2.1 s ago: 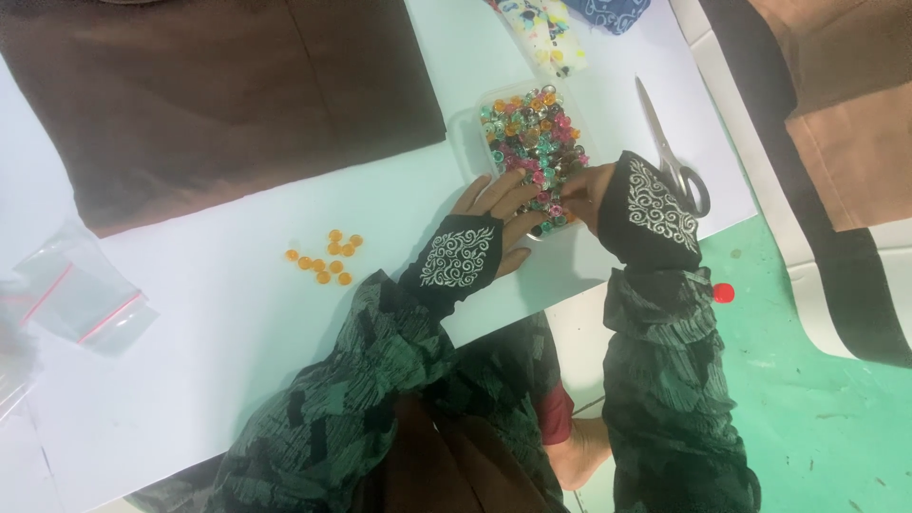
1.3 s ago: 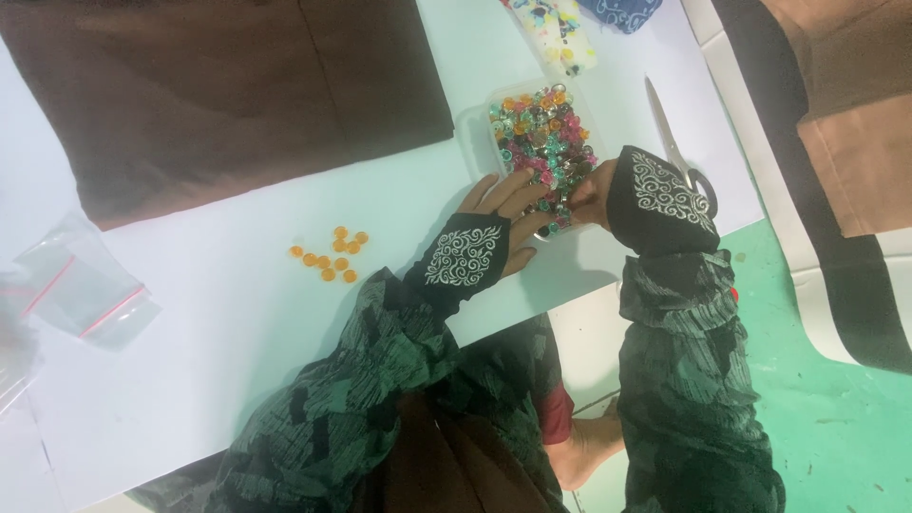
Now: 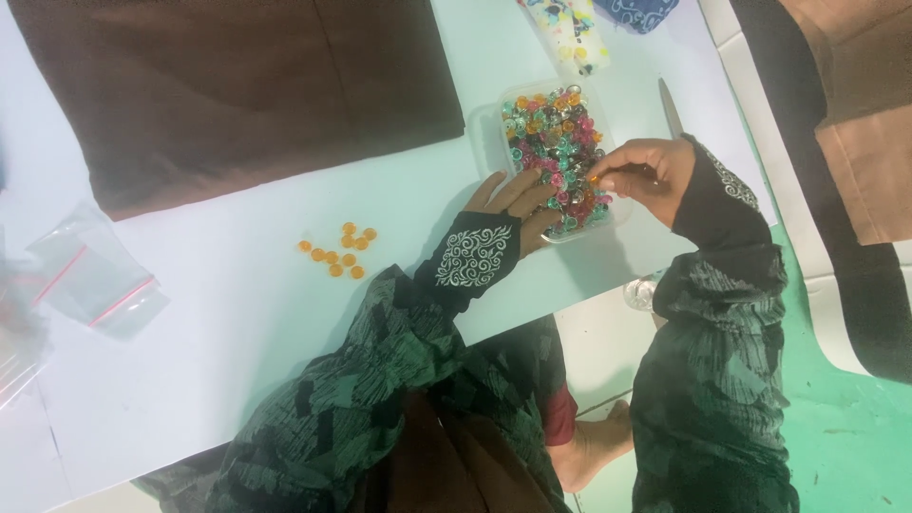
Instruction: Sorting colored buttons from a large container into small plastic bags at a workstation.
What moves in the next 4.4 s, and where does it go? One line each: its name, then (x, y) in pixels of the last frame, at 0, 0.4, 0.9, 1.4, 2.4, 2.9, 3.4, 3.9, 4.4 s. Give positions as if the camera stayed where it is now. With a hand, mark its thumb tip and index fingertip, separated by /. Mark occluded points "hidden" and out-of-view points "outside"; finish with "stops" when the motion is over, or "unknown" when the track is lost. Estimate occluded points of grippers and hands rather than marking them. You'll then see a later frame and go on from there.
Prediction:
left hand: (547, 231)/(553, 216) (545, 237)/(551, 215) (545, 238)/(552, 216) (546, 238)/(550, 217) (515, 262)/(522, 230) (364, 285)/(346, 212) (343, 291)/(336, 221) (333, 284)/(335, 216) (335, 280)/(337, 215)
right hand: (603, 185)/(591, 179) (601, 184)/(595, 172) (610, 198)/(609, 188) (588, 199)/(587, 188) (519, 188)/(513, 172) (374, 242)/(361, 226) (374, 246)/(366, 224) (380, 234)/(370, 214) (369, 236)/(362, 229)

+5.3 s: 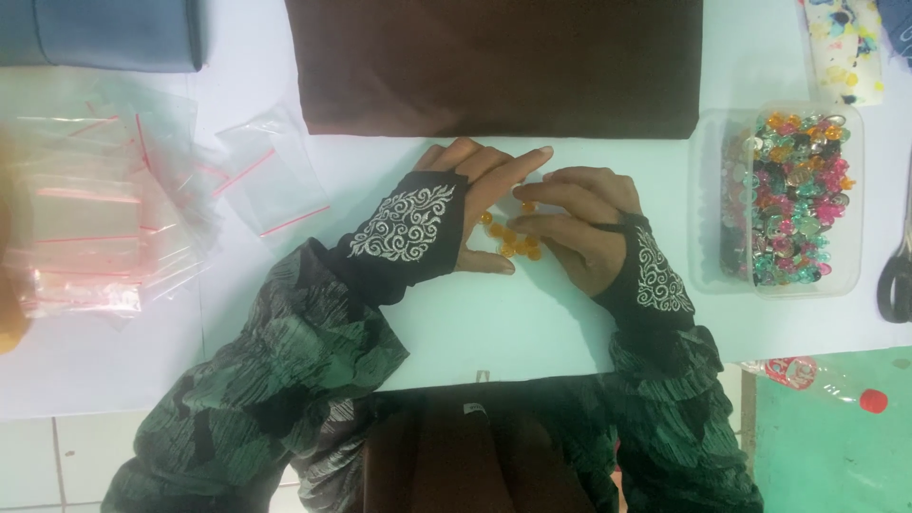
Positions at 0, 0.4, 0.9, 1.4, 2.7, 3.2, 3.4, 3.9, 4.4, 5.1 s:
bunch of orange buttons: (514, 234) (515, 240) (524, 235) (522, 234) (493, 229) (532, 227) (556, 221) stops
single orange button: hidden hidden hidden hidden (484, 217) (484, 218) (485, 220) (487, 217) (495, 221) (532, 244)
left hand: (517, 270)/(543, 157) (513, 273)/(543, 160) (515, 270)/(545, 162) (513, 274)/(543, 163) (485, 263)/(494, 190) (495, 227)/(479, 217) (495, 224)/(482, 214) (497, 221)/(482, 209) (506, 224)/(497, 210) (513, 241)/(513, 231)
right hand: (523, 224)/(518, 221) (548, 211)/(538, 209) (524, 259)/(534, 229) (539, 235)/(546, 224) (505, 254)/(492, 243) (556, 221)/(540, 215) (633, 191)/(603, 180) (591, 209)/(570, 197) (586, 211)/(564, 204) (531, 258)/(541, 241)

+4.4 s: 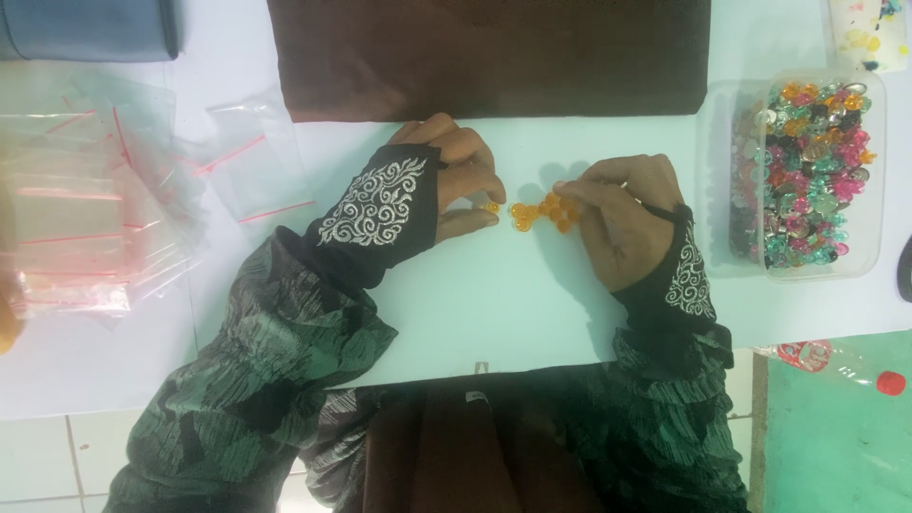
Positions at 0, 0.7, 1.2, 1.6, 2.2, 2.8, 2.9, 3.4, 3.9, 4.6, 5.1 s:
small clear zip bag with red seal: (265, 177) (265, 177) (265, 177) (265, 177) (265, 177) (265, 177) (265, 177) (253, 159) (352, 274) (391, 283) (392, 281)
single orange button: (490, 208) (530, 231) (698, 194) hidden hidden hidden hidden hidden hidden hidden hidden
left hand: (502, 211)/(492, 197) (510, 228)/(511, 218) (541, 255)/(553, 179) (580, 262)/(584, 169) (587, 247)/(580, 198) (282, 243)/(265, 186) (253, 245)/(222, 181) (261, 256)/(186, 170) (309, 310)/(280, 251) (393, 274)/(390, 272) (404, 268)/(388, 273)
right hand: (586, 195)/(563, 188) (529, 247)/(539, 228) (691, 197)/(694, 182) (863, 208)/(886, 198) (604, 193)/(597, 170) (423, 254)/(414, 214) (357, 254)/(321, 220) (280, 207)/(279, 200) (348, 277)/(342, 277) (401, 307)/(407, 281) (384, 332)/(385, 318)

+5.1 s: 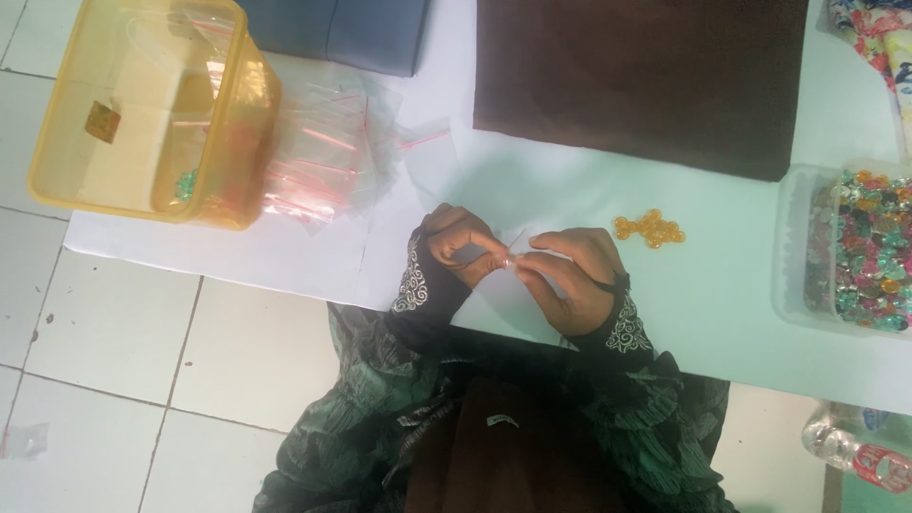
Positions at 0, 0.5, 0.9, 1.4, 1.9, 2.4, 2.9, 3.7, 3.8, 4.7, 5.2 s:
small clear zip bag with red seal: (507, 259) (499, 255) (512, 255) (532, 254) (569, 240) (548, 218) (582, 207) (584, 218) (582, 222) (581, 205) (582, 210)
left hand: (517, 254)/(503, 256) (528, 255)/(501, 224) (538, 264)/(507, 235) (550, 267)/(550, 205) (600, 239)/(597, 203) (603, 231)/(594, 212) (624, 215)/(619, 195) (611, 223)/(615, 209) (610, 220)/(610, 216) (625, 211)/(615, 189) (616, 221)/(621, 211)
right hand: (516, 269)/(518, 260) (512, 273)/(515, 268) (528, 275)/(531, 257) (544, 264)/(536, 247) (580, 262)/(574, 234) (665, 228)/(658, 212) (669, 243)/(666, 239) (610, 194)/(595, 188) (603, 193)/(589, 188) (661, 232)/(654, 215) (618, 204)/(611, 188)

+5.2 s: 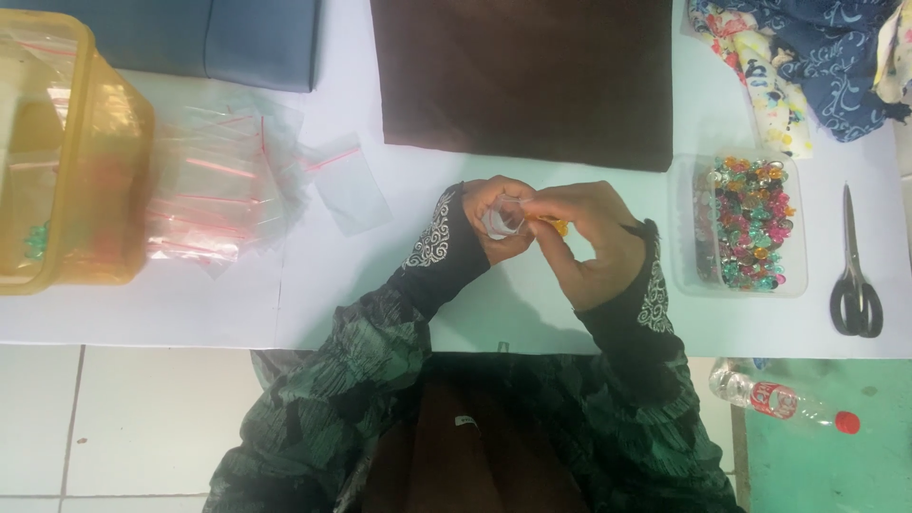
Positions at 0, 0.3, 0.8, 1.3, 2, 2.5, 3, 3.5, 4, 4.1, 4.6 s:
bunch of orange buttons: (560, 227) (560, 227) (549, 232) (556, 226) (542, 227) (548, 225) (538, 229) (538, 229) (538, 229) (534, 222) (515, 187)
left hand: (534, 229)/(537, 219) (536, 226)/(534, 197) (541, 224)/(532, 197) (536, 225)/(536, 197) (548, 213)/(522, 194) (540, 220)/(528, 194) (531, 225)/(530, 193) (538, 217)/(529, 192) (539, 213)/(521, 197) (538, 217)/(522, 197) (535, 226)/(526, 191)
right hand: (533, 216)/(525, 203) (577, 201)/(561, 190) (577, 220)/(564, 220) (518, 212)/(511, 206) (556, 244)/(553, 236) (561, 233)/(556, 223) (560, 214)/(546, 201) (558, 223)/(548, 215) (552, 209)/(541, 195) (540, 226)/(534, 213) (539, 211)/(531, 199)

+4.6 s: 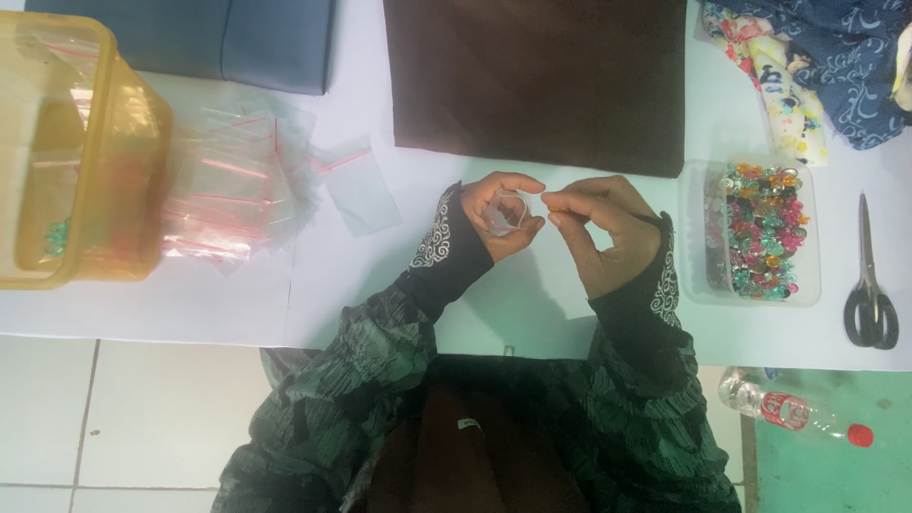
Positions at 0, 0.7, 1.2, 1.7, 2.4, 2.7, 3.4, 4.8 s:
small clear zip bag with red seal: (506, 212) (527, 118) (544, 129) (537, 143) (524, 147) (517, 146) (532, 132) (536, 147)
bunch of orange buttons: (527, 190) (503, 145) (537, 161) (539, 169) (523, 164) (511, 168) (528, 161) (521, 180)
left hand: (546, 230)/(538, 194) (508, 111)/(524, 107) (546, 163)/(546, 135) (549, 172)/(550, 159) (528, 132)/(525, 125) (523, 123)/(519, 123) (519, 127)/(523, 125) (527, 156)/(532, 153)
right hand: (551, 214)/(543, 203) (565, 111)/(560, 114) (554, 116)/(554, 120) (558, 116)/(557, 125) (541, 126)/(537, 143) (538, 125)/(529, 139) (541, 129)/(544, 125) (551, 123)/(548, 123)

